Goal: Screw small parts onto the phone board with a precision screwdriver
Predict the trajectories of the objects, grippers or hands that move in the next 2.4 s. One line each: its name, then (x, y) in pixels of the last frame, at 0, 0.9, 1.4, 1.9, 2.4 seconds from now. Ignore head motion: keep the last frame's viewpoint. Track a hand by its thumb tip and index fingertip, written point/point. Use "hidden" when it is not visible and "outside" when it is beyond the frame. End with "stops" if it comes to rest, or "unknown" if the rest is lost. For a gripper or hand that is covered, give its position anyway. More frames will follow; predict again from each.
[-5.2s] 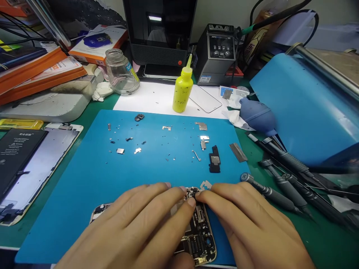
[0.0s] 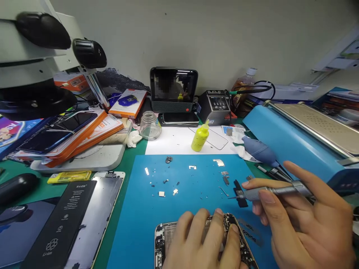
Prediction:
gray precision screwdriver with cross-marked cap: (272, 192) (279, 197) (286, 203) (285, 204) (288, 202)
opened phone chassis with board: (203, 247) (203, 250) (203, 251) (206, 252) (204, 254)
left hand: (244, 249)/(236, 225) (241, 254)/(238, 231) (239, 253)/(237, 232) (249, 268)/(241, 239) outside/(247, 238)
right hand: (256, 184)/(269, 160) (273, 190)/(289, 165) (276, 196)/(298, 173) (273, 197)/(292, 177) (279, 199)/(297, 175)

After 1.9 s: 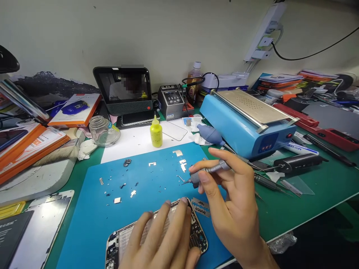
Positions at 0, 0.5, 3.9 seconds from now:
opened phone chassis with board: (157, 238) (156, 240) (168, 235)
left hand: (192, 236)/(190, 213) (201, 246)/(195, 211) (213, 226)/(193, 207)
right hand: (202, 170)/(208, 150) (203, 171)/(213, 147) (99, 169)/(89, 158)

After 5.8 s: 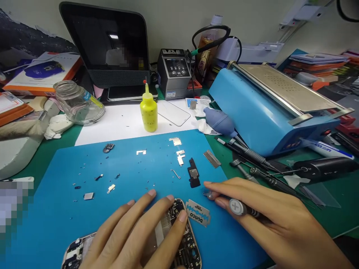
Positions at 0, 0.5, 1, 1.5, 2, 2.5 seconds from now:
gray precision screwdriver with cross-marked cap: (229, 204) (227, 204) (144, 174) (72, 149) (219, 159) (254, 172)
opened phone chassis with board: hidden hidden (139, 241) (142, 246) (139, 250) (129, 262)
small narrow metal bracket: hidden (206, 193) (132, 178) (61, 163) (65, 164) (65, 164)
right hand: (227, 192)/(205, 188) (228, 201)/(209, 196) unknown

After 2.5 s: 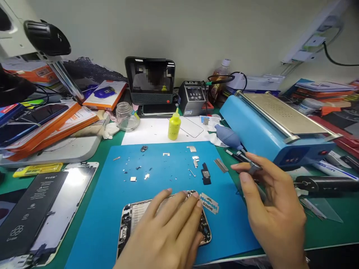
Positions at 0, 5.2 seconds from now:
gray precision screwdriver with cross-marked cap: (249, 172) (239, 191)
right hand: (241, 173)/(247, 152) (245, 194)/(236, 176)

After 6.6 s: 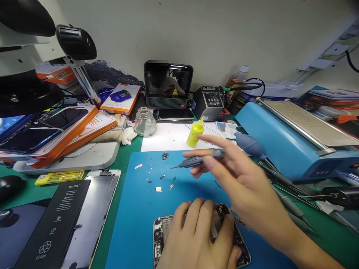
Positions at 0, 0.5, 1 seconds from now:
dark gray precision screwdriver: (197, 161) (257, 220) (250, 215)
left hand: (238, 236)/(231, 214) (231, 240)/(233, 219) (226, 237)/(232, 221)
right hand: (208, 154)/(199, 138) (260, 205)/(251, 175) (253, 212)/(242, 175)

